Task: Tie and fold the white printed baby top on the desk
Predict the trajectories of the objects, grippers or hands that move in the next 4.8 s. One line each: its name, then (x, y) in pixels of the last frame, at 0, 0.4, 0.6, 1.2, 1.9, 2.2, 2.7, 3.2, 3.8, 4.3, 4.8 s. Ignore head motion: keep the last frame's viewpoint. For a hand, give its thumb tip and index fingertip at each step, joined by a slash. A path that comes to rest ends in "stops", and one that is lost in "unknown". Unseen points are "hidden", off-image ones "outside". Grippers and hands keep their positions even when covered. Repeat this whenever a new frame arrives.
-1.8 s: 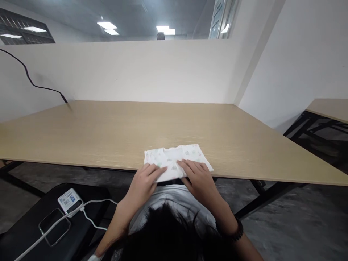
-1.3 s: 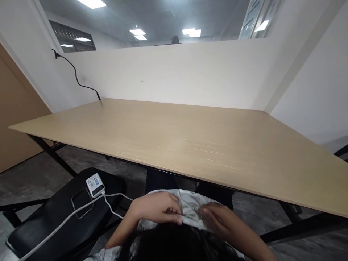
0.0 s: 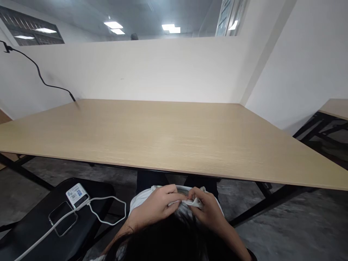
white printed baby top: (185, 209) (183, 207) (182, 199) (191, 203) (193, 202) (191, 205) (191, 208) (182, 204) (172, 205) (163, 160) (181, 140)
left hand: (179, 202)/(188, 201) (178, 199)/(181, 199) (172, 186)/(173, 186) (177, 192)/(184, 193) (184, 199)/(186, 196) (183, 201)/(184, 198) (167, 219)/(180, 195) (171, 191)/(168, 193) (152, 180)/(149, 183) unknown
right hand: (190, 204)/(189, 203) (189, 206)/(185, 207) (191, 205)/(192, 206) (201, 181)/(201, 189) (201, 181)/(202, 188) (197, 191)/(199, 196) (225, 231)/(202, 195) (198, 198)/(196, 203) (211, 202)/(208, 202) (245, 125)/(251, 125) (200, 128)/(202, 127)

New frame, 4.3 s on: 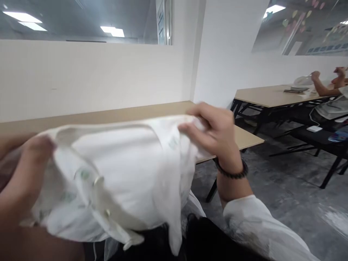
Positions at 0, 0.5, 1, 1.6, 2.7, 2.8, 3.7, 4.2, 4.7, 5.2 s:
white printed baby top: (117, 178) (147, 146) (146, 150) stops
right hand: (176, 124)/(184, 122) (161, 129)/(163, 128) (145, 137)/(148, 134) (148, 137)/(150, 136) (144, 141)/(152, 140) (143, 142)/(152, 141) (145, 134)/(148, 137) (145, 136)/(147, 137) (147, 138)/(148, 138) (147, 137)/(149, 135)

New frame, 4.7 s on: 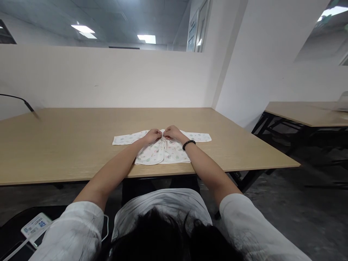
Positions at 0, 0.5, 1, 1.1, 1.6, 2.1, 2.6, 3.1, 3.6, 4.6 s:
left hand: (165, 135)/(162, 138) (162, 136)/(160, 138) (163, 143)/(158, 143) (164, 145)/(159, 144) (167, 145)/(163, 144) (166, 143)/(160, 144) (165, 144)/(161, 144) (165, 143)/(161, 143) (165, 143)/(160, 143) (162, 142)/(158, 142)
right hand: (165, 137)/(166, 137) (165, 136)/(168, 134) (163, 146)/(169, 144) (165, 145)/(169, 144) (168, 144)/(167, 141) (165, 142)/(166, 142) stops

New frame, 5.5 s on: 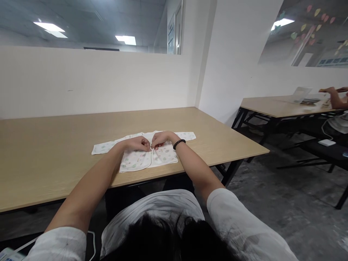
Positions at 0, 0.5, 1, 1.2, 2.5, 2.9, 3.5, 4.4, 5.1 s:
left hand: (152, 152)/(147, 151) (154, 151)/(148, 149) (150, 144)/(148, 144) (150, 146)/(146, 146) (150, 146)/(142, 148) (149, 146)/(142, 148) (149, 144)/(144, 148) (150, 147)/(145, 147) (143, 141)/(142, 136)
right hand: (152, 151)/(155, 149) (155, 148)/(157, 146) (153, 143)/(155, 143) (154, 143)/(155, 143) (149, 145)/(152, 145) (148, 146)/(152, 144) (147, 146)/(152, 144) (148, 148)/(153, 145) (161, 137)/(163, 132)

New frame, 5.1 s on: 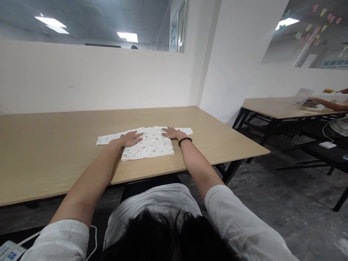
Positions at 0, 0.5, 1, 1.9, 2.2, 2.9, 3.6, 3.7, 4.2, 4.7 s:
white printed baby top: (149, 144) (150, 145) (144, 117) (154, 147) (152, 146) (151, 147) (155, 146) (154, 146) (154, 164) (151, 148)
left hand: (144, 139)/(143, 134) (125, 138)/(122, 136) (101, 112)/(98, 113) (94, 151)/(90, 150) (104, 134)/(94, 128) (114, 133)/(105, 128) (146, 157)/(143, 144) (143, 165)/(139, 149) (124, 180)/(134, 172) (127, 152)/(124, 147)
right hand: (162, 135)/(164, 131) (177, 133)/(178, 131) (185, 103)/(186, 102) (198, 131)/(198, 132) (166, 144)/(163, 121) (164, 152)/(162, 155) (186, 143)/(183, 139) (177, 153)/(175, 143) (183, 167)/(172, 164) (173, 143)/(176, 136)

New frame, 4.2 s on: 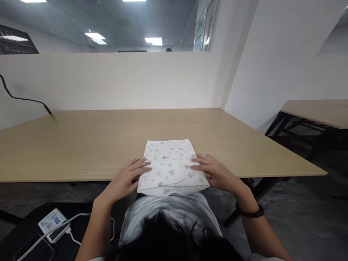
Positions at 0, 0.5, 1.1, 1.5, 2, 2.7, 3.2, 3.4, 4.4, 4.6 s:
white printed baby top: (171, 167) (169, 150) (168, 153) (169, 153) (169, 154) (168, 166) (177, 212) (175, 226) (174, 225) (175, 216)
left hand: (142, 178)/(152, 172) (146, 151)/(144, 146) (148, 158)/(147, 154) (154, 158)/(147, 146) (160, 165)/(154, 148) (152, 182)/(159, 175) (149, 227)/(156, 228) (152, 234)/(154, 230) (177, 209)/(176, 213) (169, 199)/(170, 204)
right hand: (202, 175)/(190, 169) (192, 148)/(196, 140) (192, 154)/(189, 149) (188, 148)/(187, 141) (183, 152)/(192, 138) (186, 184)/(184, 160) (220, 216)/(199, 210) (213, 239)/(202, 233) (183, 207)/(181, 209) (193, 197)/(190, 197)

